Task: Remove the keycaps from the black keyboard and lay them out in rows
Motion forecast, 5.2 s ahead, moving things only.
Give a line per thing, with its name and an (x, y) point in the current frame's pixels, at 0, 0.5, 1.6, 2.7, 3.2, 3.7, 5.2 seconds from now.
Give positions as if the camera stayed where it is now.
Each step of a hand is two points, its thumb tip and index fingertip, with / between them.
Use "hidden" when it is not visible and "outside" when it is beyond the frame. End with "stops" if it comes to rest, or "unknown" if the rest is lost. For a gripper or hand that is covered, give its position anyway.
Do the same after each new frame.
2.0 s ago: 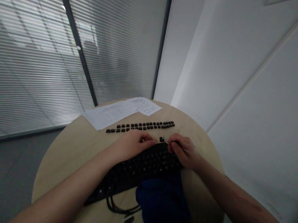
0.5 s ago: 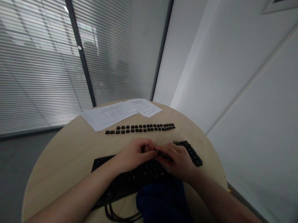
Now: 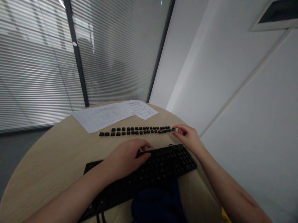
keycap puller with black handle: (183, 132) hidden (193, 143) (187, 143) (191, 145) (190, 146) (167, 161)
left hand: (148, 155)/(150, 151) (138, 161)/(143, 156) (139, 160)/(145, 154) (139, 159)/(144, 155) (139, 159)/(145, 155) (139, 159)/(144, 154) (155, 156)/(152, 153)
right hand: (172, 132)/(172, 129) (172, 131)/(171, 130) (194, 133)/(188, 143) (182, 136)/(185, 144) (189, 135)/(189, 144) (187, 138)/(188, 147) (169, 159)/(168, 169)

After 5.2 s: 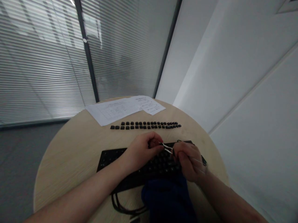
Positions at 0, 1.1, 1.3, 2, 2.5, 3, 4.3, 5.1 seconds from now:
keycap puller with black handle: (176, 154) (173, 153) (173, 151) (184, 130) (188, 123) (206, 123) (199, 138) (206, 139)
black keycap: (162, 144) (164, 146) (164, 147) (182, 124) stops
left hand: (163, 148)/(161, 145) (161, 152)/(158, 148) (164, 151)/(160, 147) (153, 157)/(153, 147) (153, 156)/(154, 146) (154, 156)/(154, 147) stops
right hand: (178, 152)/(177, 161) (166, 152)/(165, 148) (166, 150)/(165, 148) (182, 125)/(181, 125) (182, 126)/(181, 124) (209, 114)/(199, 120) (194, 134)/(195, 139) (206, 133)/(205, 140)

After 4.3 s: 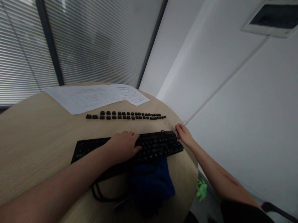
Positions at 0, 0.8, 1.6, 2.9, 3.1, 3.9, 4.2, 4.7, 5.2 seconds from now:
keycap puller with black handle: (179, 129) (185, 129) (158, 146) (177, 119) (174, 118) (175, 117) (187, 119) (182, 127) (180, 127)
black keycap: hidden (174, 131) (146, 135) (171, 118) (168, 117) stops
left hand: (140, 147)/(139, 140) (139, 147)/(138, 140) (146, 140)/(144, 141) (144, 141)/(144, 143) (143, 139)/(143, 144) (143, 141)/(143, 146) (142, 142)/(142, 144) (142, 148)/(142, 137) (143, 148)/(142, 138)
right hand: (175, 126)/(175, 131) (186, 125)/(183, 130) (157, 149)/(155, 152) (171, 120)/(170, 119) (169, 119)/(167, 118) (169, 117)/(169, 115) (188, 111)/(179, 116) (180, 120)/(179, 129) (175, 121)/(178, 129)

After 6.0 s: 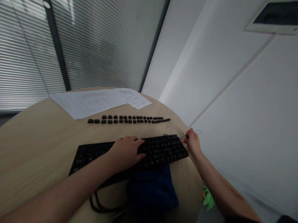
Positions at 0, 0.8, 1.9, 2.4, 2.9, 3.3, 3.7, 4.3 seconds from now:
keycap puller with black handle: (188, 136) (187, 131) (186, 133) (194, 126) (170, 134) (170, 145) (170, 146) (169, 144)
black keycap: hidden hidden (179, 139) (184, 131) (155, 138) (151, 144) (149, 146) (153, 139)
left hand: (144, 154)/(144, 142) (143, 154)/(144, 142) (143, 154)/(144, 142) (143, 154)/(144, 142) (151, 144)/(150, 131) (152, 149)/(153, 144) (150, 151)/(152, 146) (155, 142)/(150, 135)
right hand: (191, 128)/(187, 135) (184, 123)/(185, 132) (184, 125)/(184, 133) (195, 118)/(193, 127) (176, 125)/(170, 138) (177, 141)/(167, 152) (180, 142)/(168, 154) (162, 144)/(155, 137)

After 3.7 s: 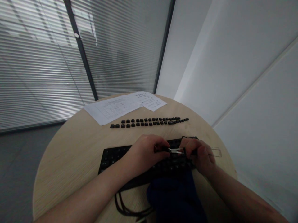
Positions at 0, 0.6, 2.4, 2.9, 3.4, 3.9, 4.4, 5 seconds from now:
keycap puller with black handle: (190, 151) (188, 149) hidden hidden (204, 108) (162, 117) (119, 149) (115, 155)
black keycap: (166, 149) (171, 141) hidden (188, 117) (190, 121) stops
left hand: (167, 155)/(169, 149) (171, 146)/(167, 137) (158, 171)/(163, 147) (158, 171)/(163, 147) (160, 174)/(165, 148) (112, 153)/(117, 137) (107, 174)/(113, 154) (103, 176)/(112, 159)
right hand: (202, 147)/(188, 159) (180, 148)/(172, 141) unknown

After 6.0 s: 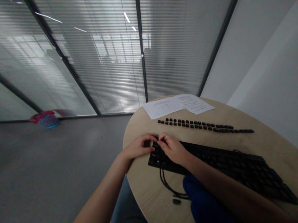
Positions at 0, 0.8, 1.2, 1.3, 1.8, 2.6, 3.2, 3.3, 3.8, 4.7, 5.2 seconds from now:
keycap puller with black handle: (162, 140) (171, 133) (174, 129) (174, 128) (172, 131) (172, 131) (174, 127) (175, 125) (171, 138) (172, 138) (168, 143)
wide black keycap: (156, 144) (152, 134) (158, 125) stops
left hand: (154, 150)/(158, 144) (151, 134)/(151, 132) (156, 126)/(157, 125) (156, 126)/(157, 125) (156, 128)/(158, 126) (155, 127)/(158, 126) (154, 124)/(154, 124) (155, 125)/(155, 127) (158, 131)/(158, 133) stops
right hand: (158, 142)/(158, 144) (166, 129)/(167, 133) (172, 124)/(172, 129) (171, 124)/(171, 129) (168, 126)/(169, 132) (168, 127)/(169, 132) (171, 122)/(172, 128) (170, 124)/(172, 129) (165, 138)/(167, 142) (167, 138)/(168, 141) (163, 145)/(164, 147)

